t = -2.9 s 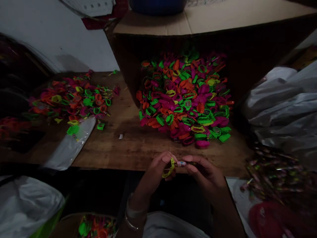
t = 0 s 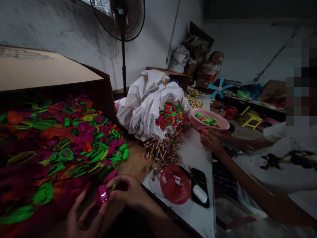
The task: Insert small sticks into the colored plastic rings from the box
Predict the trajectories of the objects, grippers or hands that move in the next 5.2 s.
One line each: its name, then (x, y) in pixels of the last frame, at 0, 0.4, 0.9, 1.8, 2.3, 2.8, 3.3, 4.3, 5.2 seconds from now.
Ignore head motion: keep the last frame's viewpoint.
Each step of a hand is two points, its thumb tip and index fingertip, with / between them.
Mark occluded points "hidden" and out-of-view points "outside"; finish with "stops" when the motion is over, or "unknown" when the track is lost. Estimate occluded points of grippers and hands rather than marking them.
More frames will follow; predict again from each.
pink plastic ring: hidden (113, 194) (113, 204) (125, 201) (123, 204) (117, 209) hidden hidden hidden
small wrapped stick: (113, 187) (124, 184) (133, 185) (133, 185) (133, 187) (130, 193) hidden hidden hidden
pink plastic ring: hidden hidden hidden hidden hidden hidden hidden (67, 236) outside
small wrapped stick: hidden hidden hidden hidden hidden hidden hidden (117, 174) (101, 215)
right hand: (103, 199)/(107, 189) (119, 194)/(118, 185) (130, 191)/(133, 181) (132, 187)/(135, 179) (132, 190)/(134, 183) (125, 198)/(128, 192) (124, 200)/(123, 189) (116, 178)/(114, 176) (103, 218)/(91, 213)

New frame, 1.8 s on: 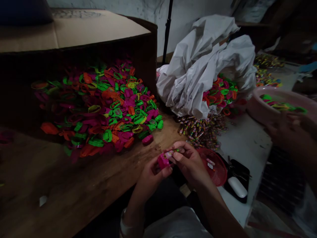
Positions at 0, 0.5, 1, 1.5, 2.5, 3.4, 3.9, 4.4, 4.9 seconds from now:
pink plastic ring: (163, 162) (161, 163) (156, 165) hidden hidden hidden hidden hidden hidden
small wrapped stick: (174, 152) (173, 154) (168, 157) hidden hidden hidden hidden hidden hidden
pink plastic ring: hidden hidden hidden hidden (123, 166) (132, 175) (134, 184) (135, 188) (137, 176)
small wrapped stick: hidden hidden hidden hidden (155, 138) (146, 164) (148, 176) (150, 174) (152, 170)
left hand: (173, 167)/(173, 155) (172, 167)/(168, 161) (166, 163)/(164, 166) outside/(10, 198) (124, 168)/(125, 160) (138, 173)/(140, 166) (131, 171)/(140, 175) (133, 170)/(138, 186) (149, 170)/(146, 178)
right hand: (174, 154)/(176, 148) (173, 156)/(173, 151) (164, 160)/(166, 156) (161, 161)/(159, 151) (153, 141)/(152, 139) (147, 166)/(138, 159) (148, 180)/(140, 178) (149, 177)/(142, 174) (153, 171)/(147, 176)

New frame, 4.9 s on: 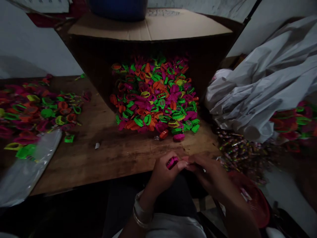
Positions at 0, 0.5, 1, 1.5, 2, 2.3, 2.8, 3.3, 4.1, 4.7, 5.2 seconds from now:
pink plastic ring: (172, 162) (94, 120) hidden hidden hidden hidden hidden hidden hidden hidden hidden
small wrapped stick: (188, 164) (103, 127) hidden hidden hidden hidden hidden hidden hidden hidden hidden
pink plastic ring: hidden hidden (152, 127) (160, 148) (158, 159) (159, 159) (95, 129) (84, 123) stops
small wrapped stick: hidden hidden hidden (189, 142) (169, 157) (171, 158) (87, 125) (77, 125) stops
pink plastic ring: hidden hidden hidden hidden hidden hidden hidden (129, 127) (160, 148) (159, 150) (162, 152)
small wrapped stick: hidden hidden hidden hidden hidden hidden hidden hidden (167, 151) (176, 149) (176, 150)
left hand: (186, 163)/(179, 168) (117, 132)/(128, 126) (156, 131)/(156, 132) (170, 151)/(167, 146) (175, 165)/(169, 159) (175, 165)/(170, 160) (97, 135)/(114, 128) (137, 133)/(138, 128) (163, 146)/(163, 139) (165, 156)/(168, 146) (171, 157)/(169, 152)
right hand: (189, 165)/(182, 167) (207, 154)/(205, 147) (217, 149)/(214, 148) (195, 142)/(200, 135) (173, 157)/(172, 155) (172, 159)/(170, 158) (195, 151)/(195, 138) (211, 145)/(206, 143) (169, 153)/(165, 147) (177, 149)/(180, 146) (176, 150)/(178, 148)

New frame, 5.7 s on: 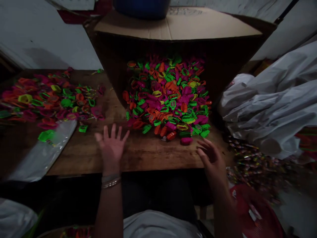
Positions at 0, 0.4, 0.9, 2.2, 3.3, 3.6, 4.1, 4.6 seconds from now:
green plastic ring: (147, 129) (146, 127) (156, 156) (160, 160) (75, 135) stops
orange plastic ring: hidden hidden hidden hidden (143, 138) (158, 157) (157, 162) (163, 163)
left hand: (105, 131)/(119, 123) (150, 129)/(148, 131) (165, 159)/(161, 151) (169, 163)/(169, 160) (143, 141)/(138, 139) (165, 161)/(163, 150) (170, 167)/(164, 160) (174, 166)/(170, 162)
right hand: (199, 149)/(202, 140) (222, 166)/(222, 166) (225, 170)/(226, 161) (173, 157)/(176, 154) (228, 158)/(226, 155) (240, 153)/(237, 152) (239, 145)/(235, 146) (213, 143)/(209, 140)

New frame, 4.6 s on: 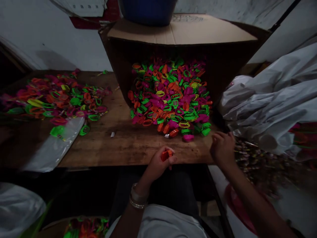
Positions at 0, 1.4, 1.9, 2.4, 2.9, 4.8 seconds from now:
orange plastic ring: (166, 155) (164, 158) (162, 158) (164, 158) (154, 154) (153, 148)
left hand: (177, 157)/(173, 155) (164, 150)/(169, 158) (162, 151)/(166, 159) (164, 153)/(167, 160) (156, 147)/(156, 150) (161, 152)/(158, 145)
right hand: (213, 139)/(209, 137) (173, 156)/(173, 154) (172, 156)/(173, 155) (171, 158)/(172, 156) (173, 156)/(172, 150) (229, 148)/(231, 150)

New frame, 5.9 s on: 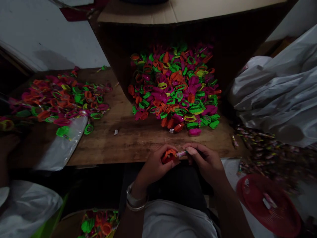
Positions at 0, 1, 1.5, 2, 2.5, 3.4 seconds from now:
orange plastic ring: (169, 155) (128, 114) (113, 99) stops
small wrapped stick: (182, 153) (137, 123) (115, 107) stops
pink plastic ring: (138, 116) (138, 116) (138, 115) (163, 149) (165, 150) (168, 152)
left hand: (179, 161)/(178, 153) (129, 115)/(129, 113) (141, 119)/(138, 121) (168, 154)/(164, 146) (170, 156)/(168, 146) (173, 160)/(171, 148)
right hand: (187, 147)/(182, 148) (200, 149)/(196, 143) (233, 141)/(231, 139) (232, 140)/(233, 135) (227, 139)/(227, 134) (225, 142)/(226, 138)

